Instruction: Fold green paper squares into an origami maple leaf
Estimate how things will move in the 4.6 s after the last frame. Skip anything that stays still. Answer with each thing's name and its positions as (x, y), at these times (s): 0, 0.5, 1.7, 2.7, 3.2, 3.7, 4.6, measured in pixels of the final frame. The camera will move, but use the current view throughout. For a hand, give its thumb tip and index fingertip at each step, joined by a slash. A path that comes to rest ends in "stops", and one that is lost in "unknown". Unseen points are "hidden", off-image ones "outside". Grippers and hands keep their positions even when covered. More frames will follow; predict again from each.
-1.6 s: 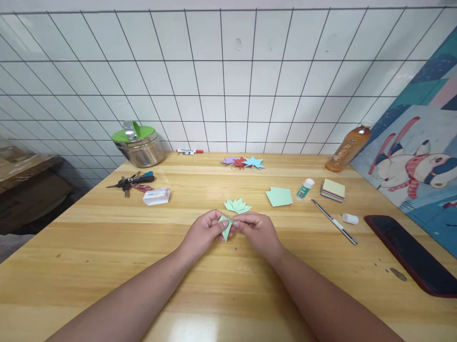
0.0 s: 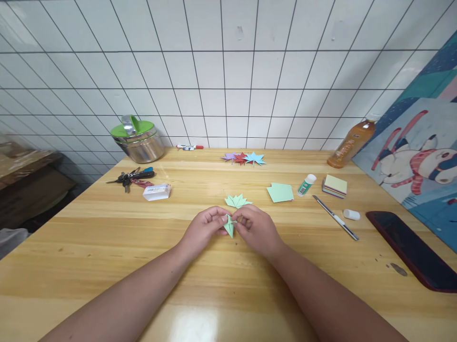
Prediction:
folded green origami paper: (229, 226) (227, 228) (230, 223) (231, 220) (230, 218) (230, 215) (228, 212)
left hand: (233, 218)/(232, 217) (231, 216)/(232, 215) (235, 223)/(233, 204) (238, 222)/(238, 223) (237, 226)/(233, 223) (235, 221)/(230, 223) (235, 219)/(234, 219)
right hand: (238, 223)/(233, 221) (235, 226)/(233, 225) (234, 219)/(236, 218) (235, 214)/(237, 216) (236, 221)/(239, 220) stops

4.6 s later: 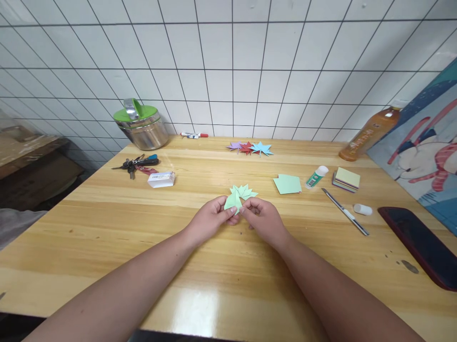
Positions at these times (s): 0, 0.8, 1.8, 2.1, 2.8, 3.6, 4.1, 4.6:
folded green origami paper: (233, 201) (233, 201) (239, 215) (239, 211) (237, 211) (232, 212) stops
left hand: (241, 209)/(239, 209) (237, 206)/(237, 206) (238, 216)/(238, 218) (239, 210)/(238, 215) (237, 205)/(233, 207) (236, 209)/(235, 207) (237, 209)/(236, 209) (238, 206)/(235, 211)
right hand: (241, 209)/(242, 214) (240, 208)/(241, 212) (247, 211)/(236, 213) (246, 208)/(239, 205) (247, 209)/(240, 198) (242, 210)/(236, 212) (239, 209)/(237, 206) (239, 212)/(236, 208)

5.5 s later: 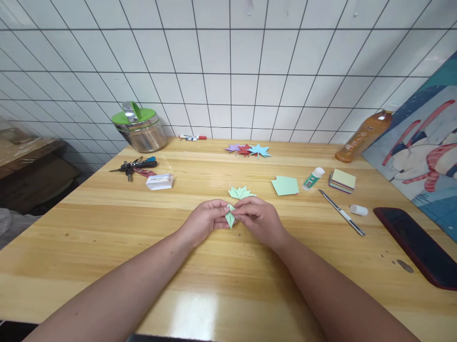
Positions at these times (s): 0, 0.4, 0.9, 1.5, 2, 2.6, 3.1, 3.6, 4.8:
folded green origami paper: (230, 217) (230, 220) (232, 210) (234, 210) (233, 210) (232, 209) (232, 211) (233, 207) (238, 205)
left hand: (233, 209)/(233, 211) (236, 209)/(234, 213) (240, 217)/(238, 201) (241, 218)/(240, 206) (242, 216)/(242, 219) (241, 215)/(239, 218) (239, 218)/(237, 219) stops
right hand: (239, 214)/(231, 215) (237, 214)/(233, 212) (237, 212)/(238, 212) (238, 208)/(240, 208) (237, 209)/(235, 204) (240, 207)/(238, 208) (237, 210)/(237, 210) (238, 207)/(238, 206) (244, 203)/(245, 206)

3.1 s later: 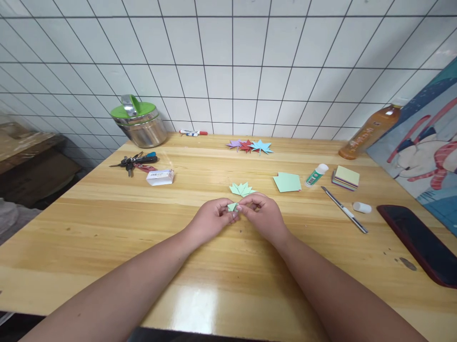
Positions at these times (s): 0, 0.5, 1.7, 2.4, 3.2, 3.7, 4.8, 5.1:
folded green origami paper: (233, 207) (234, 204) (239, 202) (234, 203) (242, 204) (240, 205) (234, 199) (237, 203)
left hand: (240, 214)/(238, 216) (240, 210)/(237, 214) (240, 212)/(237, 216) (241, 211)/(241, 214) (241, 212)/(239, 214) (235, 202)/(236, 206) (229, 194)/(228, 202) (233, 198)/(232, 206)
right hand: (239, 206)/(239, 206) (239, 203)/(239, 202) (245, 199)/(246, 202) (238, 204)/(242, 208) (246, 198)/(246, 204) (246, 199)/(247, 206) (243, 206)/(243, 208) (242, 206)/(242, 206)

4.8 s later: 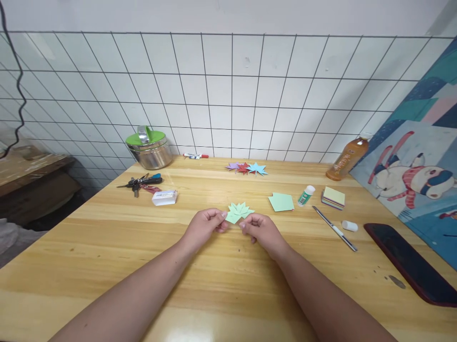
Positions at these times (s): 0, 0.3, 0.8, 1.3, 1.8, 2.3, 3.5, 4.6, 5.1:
left hand: (229, 213)/(228, 221) (232, 217)/(231, 225) (240, 228)/(238, 225) (234, 226)/(237, 226) (232, 230)/(234, 231) (232, 225)/(232, 229) (236, 224)/(236, 224) stops
right hand: (241, 224)/(242, 227) (240, 225)/(240, 225) (238, 224)/(243, 231) (239, 227)/(234, 220) (236, 234)/(232, 224) (243, 229)/(241, 233) (242, 228)/(236, 228) (243, 225)/(241, 209) (239, 223)/(241, 221)

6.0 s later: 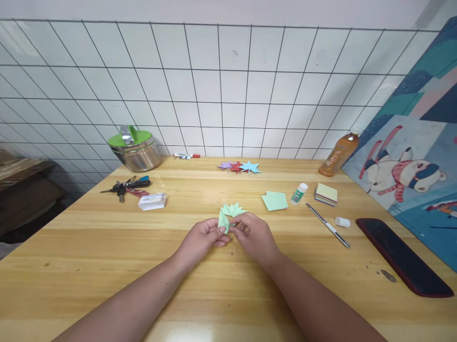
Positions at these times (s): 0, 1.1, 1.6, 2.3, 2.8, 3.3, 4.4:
folded green origami paper: (224, 222) (226, 225) (225, 226) (226, 229) (224, 226) (226, 227) (232, 228)
left hand: (230, 228)/(232, 227) (232, 232)/(235, 231) (232, 234)/(234, 233) (233, 236)/(236, 235) (225, 226)/(229, 230) (233, 237)/(230, 216) (234, 236)/(228, 242)
right hand: (234, 228)/(231, 227) (234, 228)/(234, 231) (234, 231)/(232, 231) (233, 231)/(234, 232) (233, 233)/(227, 231) (230, 231)/(231, 236) (238, 218)/(240, 226)

